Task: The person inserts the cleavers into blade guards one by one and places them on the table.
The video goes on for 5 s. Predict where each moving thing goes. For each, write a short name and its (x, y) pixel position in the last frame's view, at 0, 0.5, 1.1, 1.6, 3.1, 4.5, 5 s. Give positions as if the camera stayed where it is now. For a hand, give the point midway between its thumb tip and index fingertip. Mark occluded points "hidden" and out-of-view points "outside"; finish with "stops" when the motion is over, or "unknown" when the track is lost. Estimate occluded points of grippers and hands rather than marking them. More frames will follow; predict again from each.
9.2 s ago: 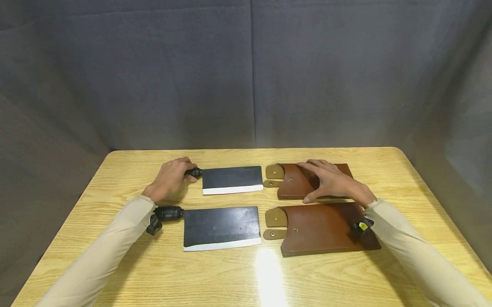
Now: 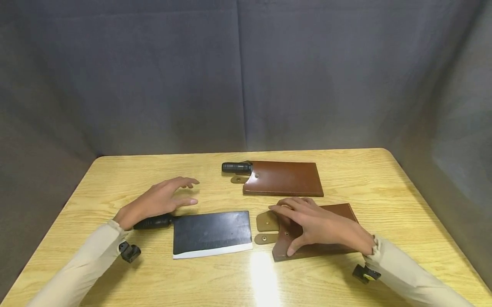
cleaver with black handle: (202, 233) (202, 233) (202, 232) (205, 225) (219, 216) (225, 223) (226, 223)
brown leather blade guard: (309, 231) (310, 231) (308, 230) (307, 227) (304, 221) (299, 223) (299, 223)
left hand: (201, 189) (183, 217) (176, 216) (181, 204) (191, 202) (201, 206) (194, 206)
right hand: (278, 226) (288, 231) (286, 228) (287, 224) (285, 216) (293, 220) (296, 220)

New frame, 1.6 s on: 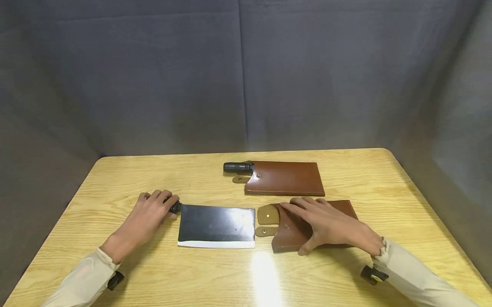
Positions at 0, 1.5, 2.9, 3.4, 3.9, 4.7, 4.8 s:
cleaver with black handle: (208, 224) (221, 216) (227, 222) (228, 223) (231, 221) (237, 218) (237, 217)
brown leather blade guard: (309, 226) (306, 221) (301, 222) (301, 223) (296, 221) (292, 221) (291, 221)
left hand: (184, 203) (193, 202) (203, 206) (197, 206) (201, 204) (209, 198) (210, 198)
right hand: (288, 224) (286, 216) (294, 220) (298, 219) (293, 219) (289, 218) (288, 218)

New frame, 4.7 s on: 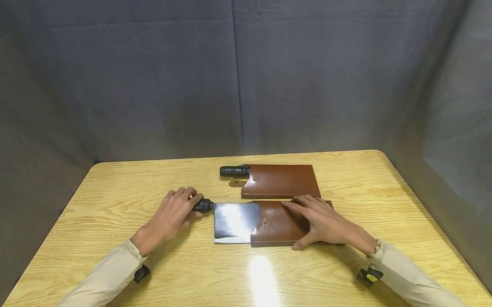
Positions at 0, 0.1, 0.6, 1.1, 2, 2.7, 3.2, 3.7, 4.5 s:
cleaver with black handle: (234, 221) (234, 220) (235, 220) (234, 219) (233, 221) (233, 217) (231, 211) (226, 206) (225, 206)
brown leather blade guard: (289, 223) (288, 223) (285, 222) (278, 223) (278, 225) (272, 224) (269, 222) stops
left hand: (206, 202) (207, 201) (210, 201) (213, 202) (213, 204) (217, 203) (221, 201) stops
right hand: (286, 220) (285, 220) (282, 219) (275, 220) (291, 221) (286, 221) (283, 220) stops

